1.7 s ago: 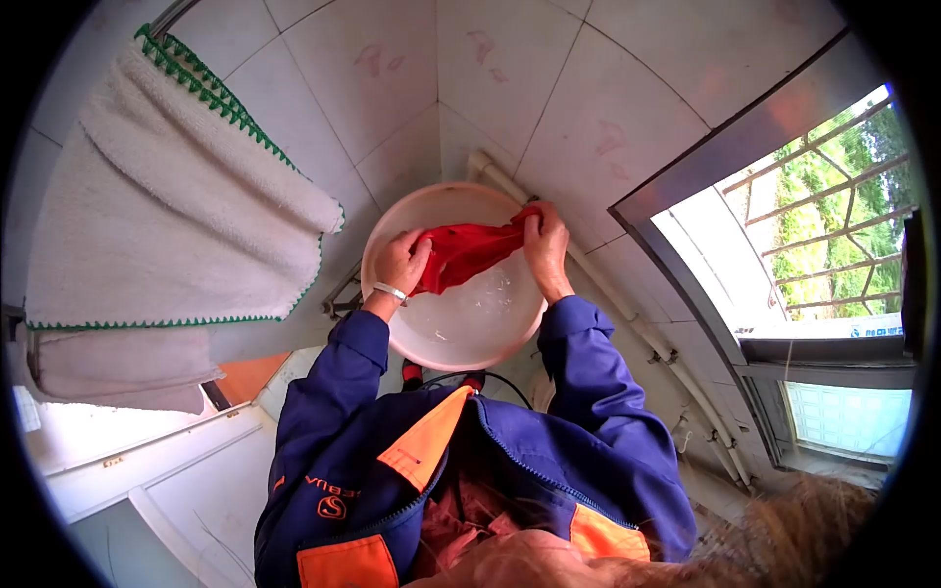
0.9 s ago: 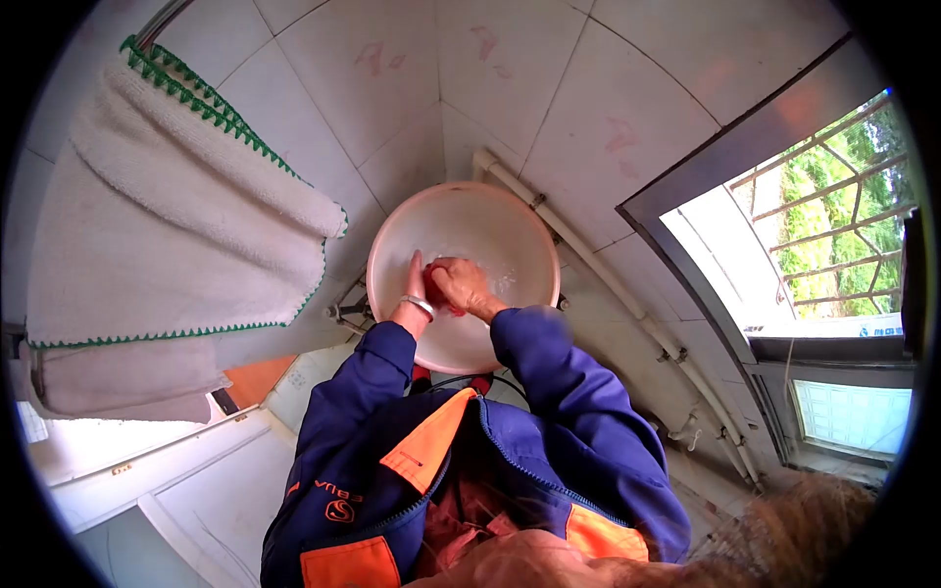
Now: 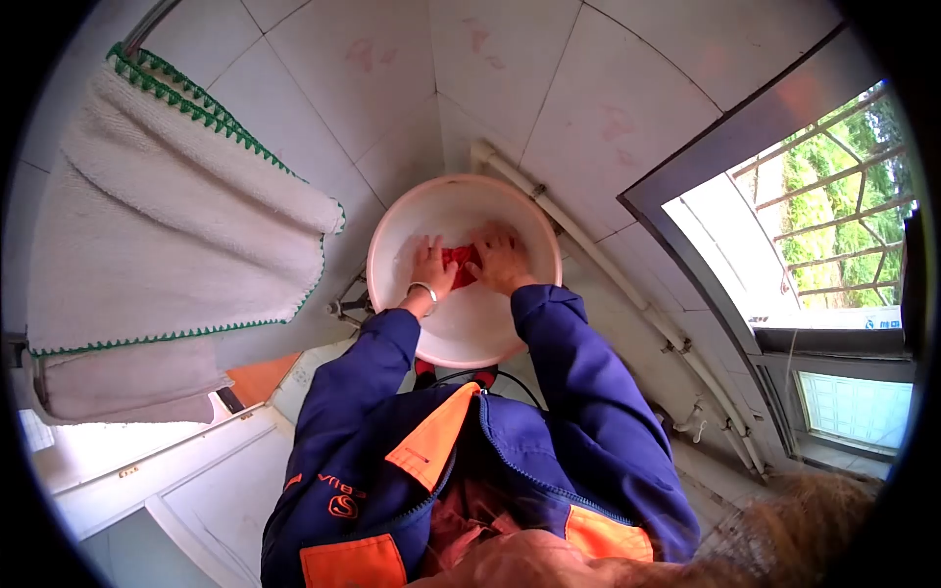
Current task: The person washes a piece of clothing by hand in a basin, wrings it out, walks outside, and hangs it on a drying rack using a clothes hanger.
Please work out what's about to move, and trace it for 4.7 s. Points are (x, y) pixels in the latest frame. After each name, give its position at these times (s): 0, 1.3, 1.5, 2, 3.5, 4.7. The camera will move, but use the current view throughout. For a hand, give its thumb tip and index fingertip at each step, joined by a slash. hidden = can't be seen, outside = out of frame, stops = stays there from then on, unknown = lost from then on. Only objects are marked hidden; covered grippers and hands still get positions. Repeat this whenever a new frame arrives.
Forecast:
red garment: (462, 265) (460, 257) (460, 255) (473, 239) (478, 278) (481, 302)
left hand: (451, 261)/(436, 239) (441, 260)/(442, 247) (440, 270)/(440, 254) (477, 255)/(463, 242) (479, 296)/(474, 288) (495, 326)/(476, 329)
right hand: (476, 258)/(479, 235) (478, 262)/(483, 245) (474, 255)/(479, 242) (466, 241)/(468, 231) (485, 283)/(482, 274) (491, 299)/(490, 294)

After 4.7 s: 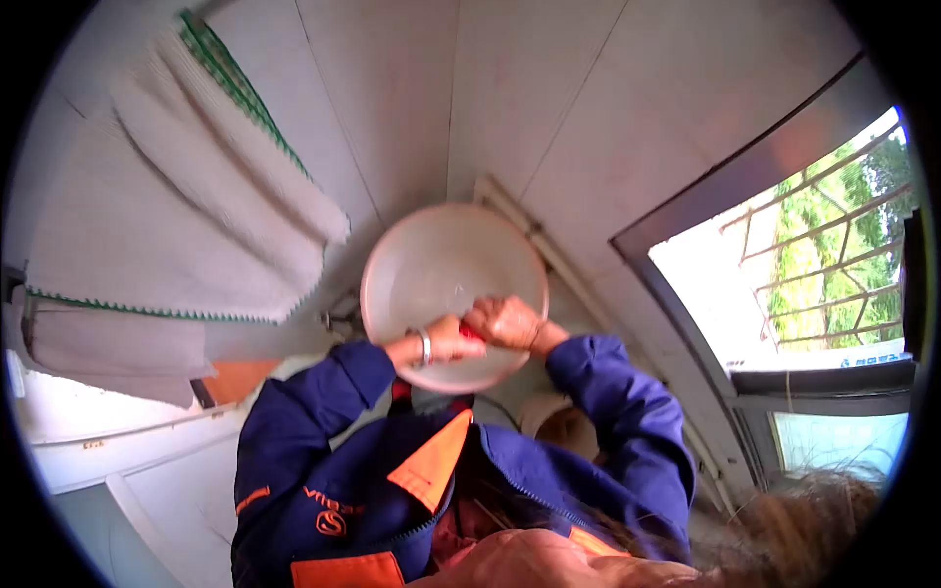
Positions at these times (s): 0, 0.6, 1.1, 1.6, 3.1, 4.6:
red garment: (470, 328) (462, 327) (463, 322) (463, 316) (529, 444) (528, 477)
white basin with pink rim: (454, 297) (454, 297) (454, 297) (454, 297) (523, 482) outside
left hand: (482, 352)/(463, 354) (461, 334)/(458, 320) (459, 326)/(452, 314) (458, 323)/(453, 305) (513, 457)/(522, 443) (521, 487)/(521, 474)
right hand: (480, 326)/(480, 321) (473, 331)/(471, 322) (466, 337)/(469, 330) (465, 339)/(465, 328) (481, 532)/(491, 516) outside

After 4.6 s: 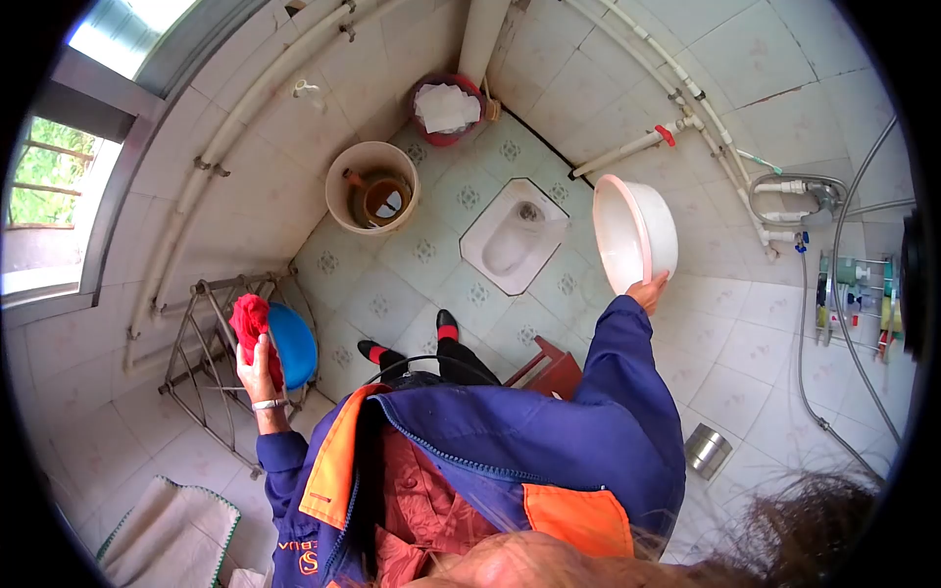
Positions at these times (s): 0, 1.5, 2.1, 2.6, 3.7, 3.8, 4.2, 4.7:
red garment: (253, 326) (210, 406) (224, 351) (294, 198) (311, 165) (322, 179) (330, 156) (328, 156)
white basin with pink rim: (634, 235) (246, 369) (228, 366) stops
left hand: (261, 334)/(258, 331) (221, 422)/(205, 406) (215, 361)/(212, 344) (248, 206)/(261, 209) (351, 167)/(350, 158) (367, 197)/(368, 188) (328, 184)/(326, 179) (278, 163)/(283, 154)
right hand: (649, 283)/(667, 274) (280, 357)/(284, 356) (246, 319)/(243, 331) (314, 202)/(319, 192) (332, 144)/(323, 159) (323, 149)/(313, 153) (330, 131)/(318, 134) (350, 155)/(346, 146)

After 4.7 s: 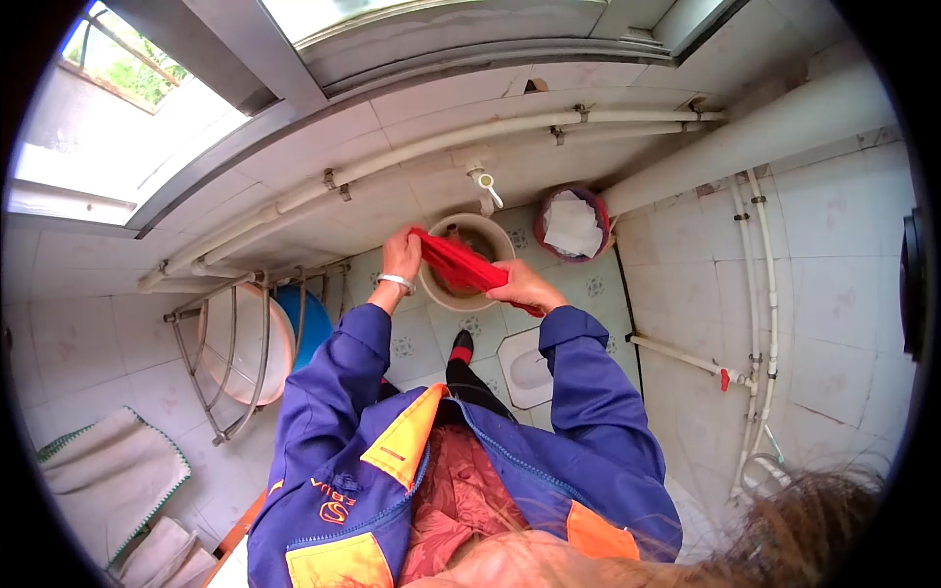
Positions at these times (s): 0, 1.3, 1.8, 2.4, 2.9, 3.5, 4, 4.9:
red garment: (465, 268) (480, 257) (470, 260) (482, 245) (480, 234) (475, 263) (478, 245) (470, 238)
left hand: (412, 235)/(421, 225) (455, 243)/(461, 233) (466, 242)/(469, 224) (485, 224)/(491, 208) (476, 228)/(479, 219) (463, 212)/(477, 218) (465, 215)/(478, 218) (449, 211)/(450, 204)
right hand: (487, 289)/(486, 268) (502, 262)/(499, 247) (491, 202)/(498, 179) (502, 200)/(498, 177) (495, 207)/(489, 206) (462, 234)/(468, 231) (478, 211)/(481, 212) (493, 221)/(482, 221)

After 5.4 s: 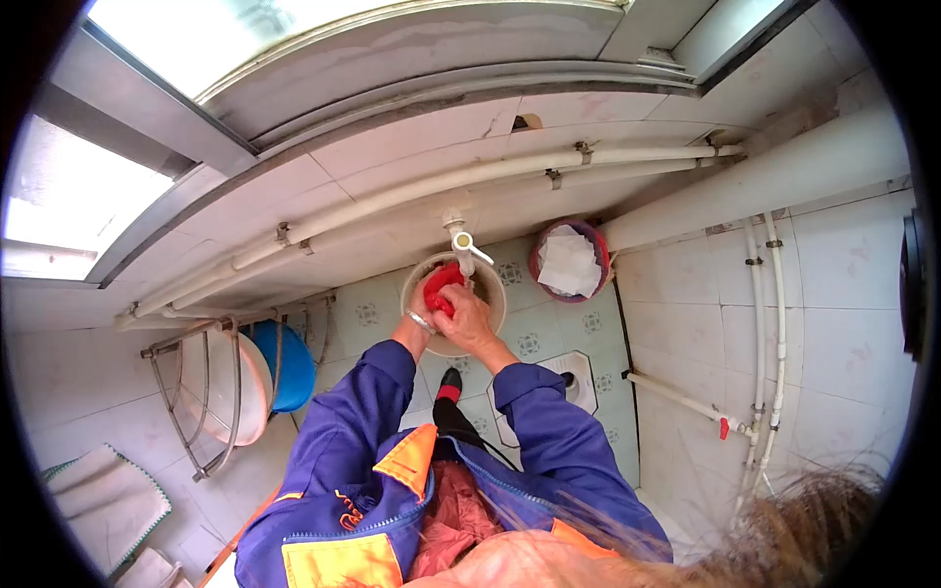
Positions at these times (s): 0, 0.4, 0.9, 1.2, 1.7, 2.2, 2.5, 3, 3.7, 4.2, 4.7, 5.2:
red garment: (444, 288) (458, 297) (459, 289) (445, 286) (454, 312) (463, 305) (469, 301) (459, 292) (464, 288) (461, 284) (457, 278) (456, 289)
left hand: (435, 266)/(456, 268) (446, 267)/(456, 269) (435, 262)/(446, 259) (438, 260)/(449, 270) (436, 263)/(449, 274) (450, 272)/(460, 283) (455, 264)/(467, 268) (450, 263)/(462, 276) (460, 267)/(464, 260) (468, 272)/(463, 268) (475, 290)/(471, 278) (447, 285)/(452, 277)
right hand: (437, 305)/(443, 293) (464, 271)/(463, 276) (475, 280)/(475, 276) (435, 303)/(441, 302) (446, 278)/(453, 288) (458, 275)/(464, 282) (475, 264)/(477, 266) (432, 306)/(441, 312) (496, 259)/(486, 252) (455, 266)/(473, 227) (475, 272)/(464, 271) (487, 260)/(468, 266)

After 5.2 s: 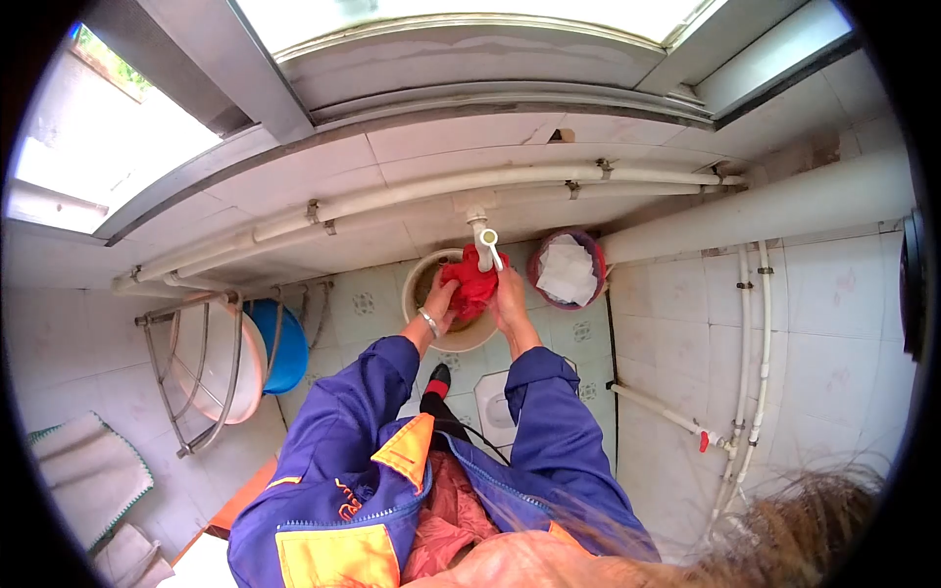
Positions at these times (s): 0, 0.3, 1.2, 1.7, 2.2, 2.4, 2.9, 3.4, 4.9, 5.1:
left hand: (460, 279)/(464, 272) (445, 259)/(452, 257) (474, 263)/(475, 251) (475, 259)/(484, 255) (453, 256)/(473, 258) (457, 261)/(473, 266) (448, 260)/(463, 266) (457, 263)/(466, 270) (443, 268)/(454, 268) (440, 267)/(442, 270)
right hand: (503, 258)/(484, 262) (516, 257)/(509, 260) (496, 250)/(497, 225) (506, 262)/(506, 248) (465, 296)/(467, 286) (454, 292)/(456, 293) (478, 271)/(476, 268) (475, 270)/(471, 271) (467, 292)/(470, 280) (471, 288)/(473, 278)

